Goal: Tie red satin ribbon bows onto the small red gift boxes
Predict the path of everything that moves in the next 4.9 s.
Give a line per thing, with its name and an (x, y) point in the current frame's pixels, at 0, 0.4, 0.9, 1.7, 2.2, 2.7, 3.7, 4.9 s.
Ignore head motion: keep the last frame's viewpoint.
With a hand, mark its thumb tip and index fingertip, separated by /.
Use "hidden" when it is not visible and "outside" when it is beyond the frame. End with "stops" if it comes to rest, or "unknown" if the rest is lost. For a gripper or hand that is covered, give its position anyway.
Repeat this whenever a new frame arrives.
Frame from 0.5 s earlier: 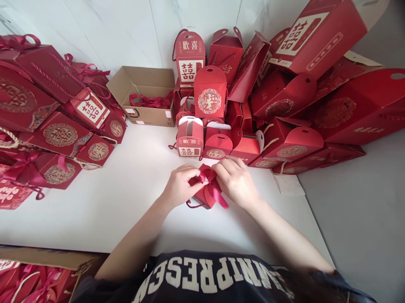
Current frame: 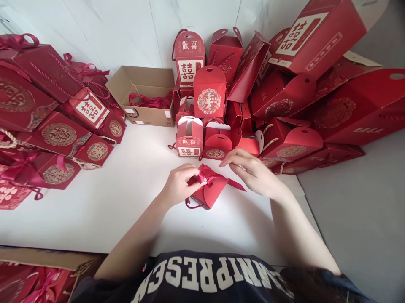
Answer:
left hand: (203, 181)/(199, 184) (204, 180)/(202, 184) (205, 192)/(206, 187) (184, 182)/(180, 172) (191, 194)/(208, 189) (176, 178)/(180, 167) (196, 187)/(201, 185) (201, 176)/(194, 186)
right hand: (235, 165)/(222, 167) (209, 176)/(208, 185) (212, 183)/(216, 181) (216, 179)/(225, 186) (216, 180)/(221, 187) (216, 179)/(221, 186) (216, 180)/(221, 186) (212, 186)/(207, 182)

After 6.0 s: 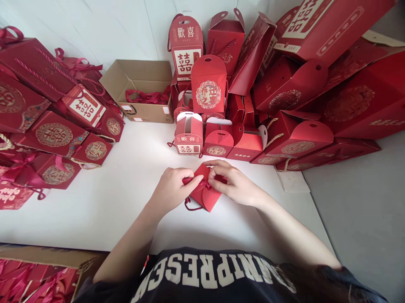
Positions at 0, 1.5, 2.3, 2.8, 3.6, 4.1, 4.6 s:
red satin ribbon: (206, 183) (206, 183) (205, 190) (202, 185) (205, 187) (204, 193) (202, 191)
left hand: (199, 177)/(181, 186) (193, 183)/(178, 196) (184, 181)/(177, 197) (181, 200)/(187, 204) (188, 192)/(185, 199) (201, 198)/(195, 204) (195, 194)/(191, 205)
right hand: (212, 182)/(212, 186) (227, 176)/(232, 180) (218, 186)/(216, 186) (220, 180)/(218, 183) (224, 180)/(223, 179) (218, 190)/(224, 196) (219, 184)/(225, 190)

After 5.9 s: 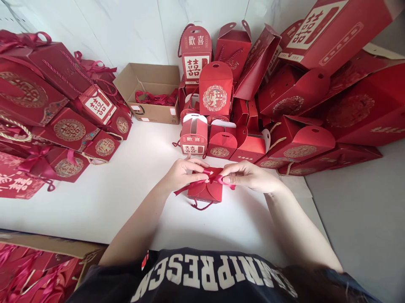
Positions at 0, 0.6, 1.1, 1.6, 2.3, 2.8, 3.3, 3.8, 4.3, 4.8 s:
small red gift box with cord handles: (206, 186) (211, 180) (199, 188) (201, 191) (206, 184) (206, 183) (206, 184) (204, 183) (204, 182) (207, 179)
red satin ribbon: (211, 178) (211, 176) (199, 185) (196, 187) (204, 180) (205, 180) (206, 179) (207, 177) (206, 178) (206, 174)
left hand: (208, 177)/(209, 177) (191, 169)/(190, 175) (183, 184)/(181, 187) (190, 187)/(187, 196) (195, 184)/(184, 190) (194, 183)/(190, 192) (204, 181)/(205, 184) (204, 179)/(204, 180) (191, 162)/(184, 175) (174, 169)/(165, 179)
right hand: (224, 181)/(218, 184) (239, 181)/(239, 186) (226, 178)/(230, 187) (209, 188)/(216, 193) (215, 174)/(221, 179) (215, 173)/(222, 178) (214, 173)/(221, 178) (215, 171)/(220, 175) (215, 173)/(220, 178) (223, 170)/(230, 177)

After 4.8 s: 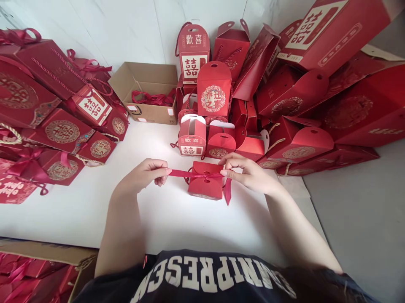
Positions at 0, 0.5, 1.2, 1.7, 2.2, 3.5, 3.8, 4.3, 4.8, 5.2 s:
red satin ribbon: (204, 176) (208, 177) (205, 177) (206, 179) (207, 177) (200, 176) (199, 176) (200, 179) (197, 179) (194, 179)
left hand: (173, 171)/(163, 181) (197, 172)/(187, 181) (194, 176)/(188, 187) (201, 183)/(203, 188) (205, 175)/(206, 178) (201, 183)/(207, 178) (202, 184)/(205, 179) (203, 174)/(199, 175) (201, 172)/(195, 174) (201, 170)/(195, 173)
right hand: (222, 172)/(229, 178) (221, 175)/(228, 185) (219, 175)/(225, 183) (217, 175)/(224, 183) (216, 176)/(221, 183) (206, 177)/(197, 175) (206, 177)/(196, 176) (207, 172)/(207, 177) (203, 175)/(203, 176) (209, 178)/(201, 182)

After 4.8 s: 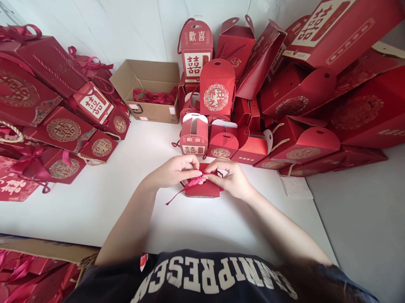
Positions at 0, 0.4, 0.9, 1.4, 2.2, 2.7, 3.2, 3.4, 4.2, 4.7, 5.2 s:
left hand: (203, 172)/(197, 174) (203, 170)/(197, 173) (199, 179)/(202, 176) (200, 180)/(203, 181) (194, 177)/(196, 181) stops

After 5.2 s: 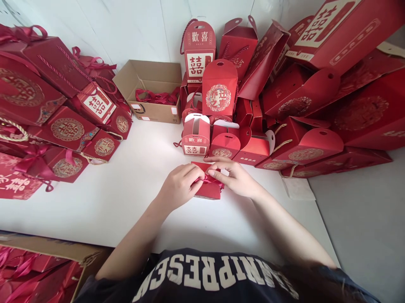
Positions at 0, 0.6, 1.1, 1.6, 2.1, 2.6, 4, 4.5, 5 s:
left hand: (198, 177)/(200, 183) (198, 177)/(198, 183) (199, 185)/(189, 186) (193, 178)/(195, 184) (196, 183)/(192, 183) (186, 180)/(193, 183) (193, 186)/(190, 191) (189, 172)/(189, 177) (203, 183)/(206, 180)
right hand: (209, 174)/(206, 177) (206, 176)/(210, 181) (206, 177)/(210, 182) (207, 179)/(207, 182) (207, 178)/(208, 182) (207, 178)/(207, 182) (218, 174)/(224, 180) (220, 179)/(224, 178) (221, 180)/(230, 183)

